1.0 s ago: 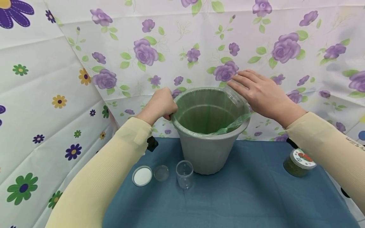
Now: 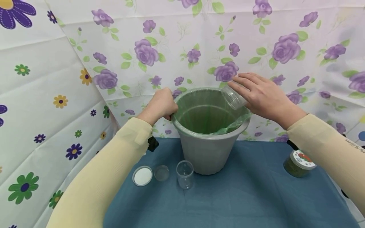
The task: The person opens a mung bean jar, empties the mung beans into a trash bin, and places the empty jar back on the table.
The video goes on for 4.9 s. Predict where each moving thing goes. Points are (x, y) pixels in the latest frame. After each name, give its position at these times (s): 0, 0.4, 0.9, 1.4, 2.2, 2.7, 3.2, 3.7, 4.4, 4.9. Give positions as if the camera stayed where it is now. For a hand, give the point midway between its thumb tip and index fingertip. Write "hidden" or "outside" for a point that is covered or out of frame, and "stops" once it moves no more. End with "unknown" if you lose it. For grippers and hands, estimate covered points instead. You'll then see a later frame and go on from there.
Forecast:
empty clear plastic jar: (235, 97) (238, 95) (254, 90) (266, 93) (264, 132) (246, 161) (226, 178) (214, 182) stops
right hand: (233, 93) (237, 94) (249, 92) (259, 96) (257, 132) (241, 160) (223, 176) (212, 180) stops

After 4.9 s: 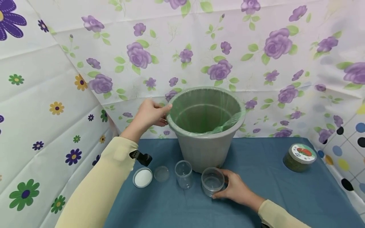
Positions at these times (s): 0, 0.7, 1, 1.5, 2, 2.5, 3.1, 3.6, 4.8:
clear jar of mung beans: (298, 161) (298, 161) (298, 161) (298, 161) (298, 161) (298, 161) (298, 159) (298, 158) (258, 165)
jar lid with tomato label: (303, 153) (303, 153) (303, 153) (303, 153) (303, 153) (303, 153) (303, 152) (302, 151) (257, 160)
left hand: (169, 111) (153, 112) (145, 124) (157, 160) (164, 170) (166, 171) unknown
right hand: (211, 180) (223, 172) (240, 164) (246, 170) (255, 170) (292, 149) (301, 150) (298, 151) (249, 159)

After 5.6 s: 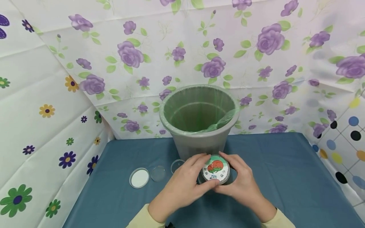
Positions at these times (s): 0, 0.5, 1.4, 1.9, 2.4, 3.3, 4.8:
jar lid with tomato label: (216, 169) (213, 173) (209, 175) (210, 177) (212, 177) (210, 169) (207, 174)
right hand: (213, 167) (211, 170) (210, 174) (211, 177) (212, 177) (210, 170) (209, 174)

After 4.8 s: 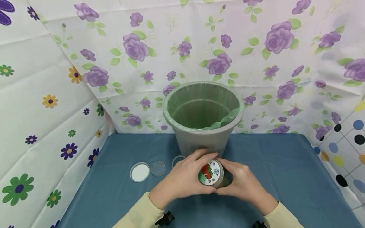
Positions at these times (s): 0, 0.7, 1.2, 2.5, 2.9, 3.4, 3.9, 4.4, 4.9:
jar lid with tomato label: (210, 172) (210, 171) (209, 171) (210, 172) (210, 174) (209, 175) (208, 173) (207, 168) (192, 164)
left hand: (214, 169) (213, 169) (216, 167) (215, 170) (213, 177) (214, 175) (214, 173) (210, 165) (197, 161)
right hand: (211, 172) (211, 172) (210, 173) (210, 173) (209, 175) (209, 174) (210, 173) (210, 170) (216, 166)

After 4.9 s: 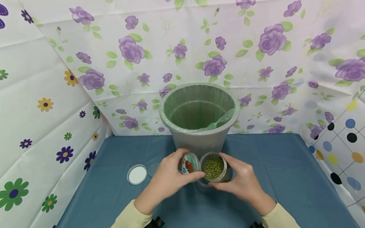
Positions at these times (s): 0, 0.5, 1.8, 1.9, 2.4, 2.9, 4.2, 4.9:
clear jar of mung beans: (216, 169) (221, 164) (229, 159) (230, 159) (236, 156) (241, 154) (275, 131) (289, 113)
jar lid with tomato label: (189, 165) (160, 160) (153, 149) (152, 148) (150, 151) (150, 155) stops
left hand: (194, 161) (164, 157) (154, 143) (153, 143) (152, 146) (149, 158) (153, 109) (160, 107)
right hand: (213, 167) (219, 163) (226, 159) (227, 158) (232, 156) (237, 154) (268, 130) (281, 112)

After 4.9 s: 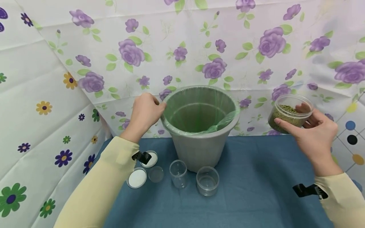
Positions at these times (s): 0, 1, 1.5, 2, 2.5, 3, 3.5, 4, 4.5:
clear jar of mung beans: (290, 115) (285, 100) (269, 89) (257, 79) (247, 79) (241, 81) (239, 82) stops
right hand: (282, 114) (277, 101) (261, 93) (248, 82) (242, 82) (237, 84) stops

